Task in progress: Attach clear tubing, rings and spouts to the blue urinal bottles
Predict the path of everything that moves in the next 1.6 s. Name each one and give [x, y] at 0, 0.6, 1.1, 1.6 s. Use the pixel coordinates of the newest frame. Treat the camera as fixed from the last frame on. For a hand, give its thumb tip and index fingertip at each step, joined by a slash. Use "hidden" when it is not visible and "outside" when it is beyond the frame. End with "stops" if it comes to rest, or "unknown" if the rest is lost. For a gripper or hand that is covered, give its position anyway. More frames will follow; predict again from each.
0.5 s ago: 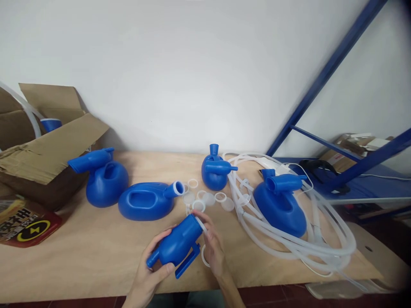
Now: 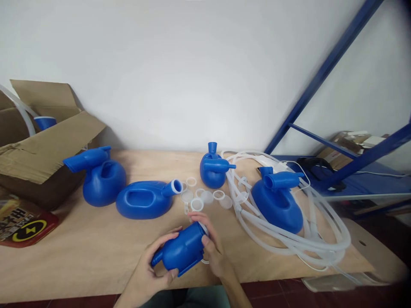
blue spout with hook handle: [183, 248] [184, 254] [184, 255] [158, 225]
white plastic ring: [204, 229] [208, 239] [206, 239] [172, 208]
white plastic ring: [205, 259] hidden hidden [206, 250]
left hand: [177, 266]/[177, 235] [180, 271]/[183, 241] [185, 267]/[186, 242] [160, 231]/[156, 215]
right hand: [200, 236]/[191, 220] [191, 246]/[195, 222] [191, 242]/[189, 223] [202, 263]/[196, 243]

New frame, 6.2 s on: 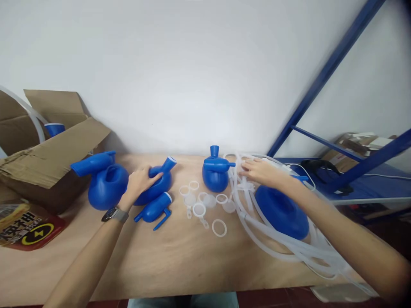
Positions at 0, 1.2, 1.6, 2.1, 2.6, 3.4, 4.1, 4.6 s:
clear corrugated tube with cap end: [302, 245] [285, 169] [294, 176] [285, 192] [272, 186] [286, 189] [300, 192] [292, 185]
left hand: [161, 173]/[151, 173] [163, 177]/[154, 176] [164, 178]/[155, 176] [164, 178]/[155, 176] [164, 179]/[156, 177] [166, 180]/[163, 167] [166, 179]/[169, 172] [167, 178]/[171, 170]
right hand: [246, 171]/[243, 173] [189, 150]/[190, 150] [181, 168]/[179, 167] [175, 175]/[169, 163] [170, 180]/[171, 158] [170, 177]/[170, 159] [171, 162]/[181, 158] [172, 167]/[178, 160]

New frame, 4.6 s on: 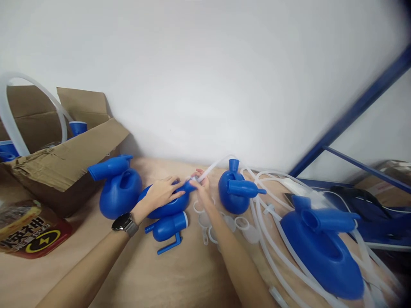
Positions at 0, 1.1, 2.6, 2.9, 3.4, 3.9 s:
blue spout with hook handle: [168, 227] [168, 227] [170, 227] [162, 230] [171, 230] [200, 274]
white plastic ring: [186, 220] [186, 220] [185, 222] [177, 218] [179, 220] [168, 275]
clear corrugated tube with cap end: [354, 231] [342, 229] outside outside outside outside
left hand: [184, 192]/[186, 182] [189, 187]/[189, 188] [168, 233]/[169, 210] [160, 247]/[159, 215] [177, 231]/[171, 206] [187, 291]/[175, 241]
right hand: [190, 180]/[196, 172] [192, 177]/[191, 179] outside outside outside [266, 290]/[242, 262]

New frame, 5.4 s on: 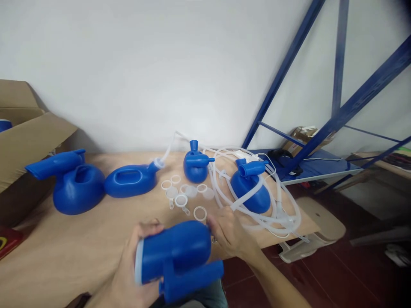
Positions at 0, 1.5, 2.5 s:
blue spout with hook handle: [175, 252] [167, 244] [168, 255]
white plastic ring: [139, 261] [136, 252] [137, 266]
clear corrugated tube with cap end: [262, 178] [274, 190] [271, 191]
left hand: [167, 261]/[156, 227] [163, 250]/[156, 231] [170, 265]/[151, 241]
right hand: [207, 217]/[215, 237] [205, 237]/[199, 241] [196, 244]/[193, 258]

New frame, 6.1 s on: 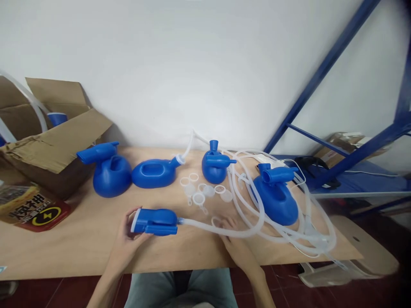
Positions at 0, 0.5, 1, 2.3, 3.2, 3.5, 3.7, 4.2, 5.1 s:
blue spout with hook handle: [156, 222] [179, 225] [211, 221] [208, 224] [211, 239] [217, 218] [215, 217] [210, 222] [214, 216]
white plastic ring: [136, 221] [161, 218] [193, 208] [187, 209] [188, 236] [197, 208] [195, 209] [190, 211] [196, 201]
white plastic ring: [218, 222] [221, 216] [221, 201] stops
clear corrugated tube with cap end: [258, 197] [268, 206] [276, 213] [301, 203] [312, 172] [303, 178] [304, 178] [302, 178] [305, 181]
translucent lid with strap: [190, 190] [190, 190] [190, 190] [186, 205] [186, 239] [195, 207] [194, 208] [188, 210] [194, 201]
left hand: [152, 223]/[140, 209] [174, 226]/[165, 208] [198, 218]/[198, 205] [185, 207]/[193, 207] [188, 206]/[198, 197] [195, 232]/[206, 217] [202, 230]/[206, 227] [190, 220]/[197, 221] [190, 220]/[200, 216]
right hand: [219, 228]/[214, 227] [223, 219]/[218, 216] [208, 241]/[213, 219] [227, 233]/[220, 214] [225, 238]/[214, 224] [235, 213]/[222, 205] [233, 213]/[223, 206] [229, 219]/[222, 210] [232, 216]/[226, 207]

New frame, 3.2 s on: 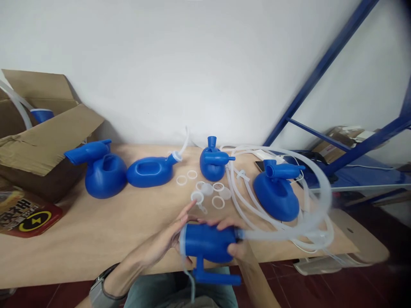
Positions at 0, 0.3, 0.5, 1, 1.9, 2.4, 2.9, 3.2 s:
blue spout with hook handle: [209, 243] [215, 219] [213, 218] [208, 223] [212, 218] stops
white plastic ring: [184, 240] [194, 209] [192, 210] [187, 212] [193, 202] stops
clear corrugated tube with cap end: [318, 173] [307, 178] [307, 177] [306, 178] [308, 182] [311, 186] [320, 194] [324, 197]
translucent lid with strap: [182, 242] [193, 209] [191, 210] [185, 212] [191, 202] [193, 201] [193, 199] [192, 198]
left hand: [185, 209]/[195, 197] [192, 237]/[204, 220] [199, 233]/[204, 230] [186, 222]/[194, 225] [187, 223]/[197, 219] [188, 222]/[195, 220] [189, 224]/[192, 218] [186, 227]/[188, 218]
right hand: [223, 243]/[212, 226] [234, 214]/[220, 205] [231, 214]/[222, 206] [228, 221]/[220, 210] [230, 218]/[225, 208] [229, 219]/[227, 211] [224, 224]/[226, 216] [218, 226]/[221, 217]

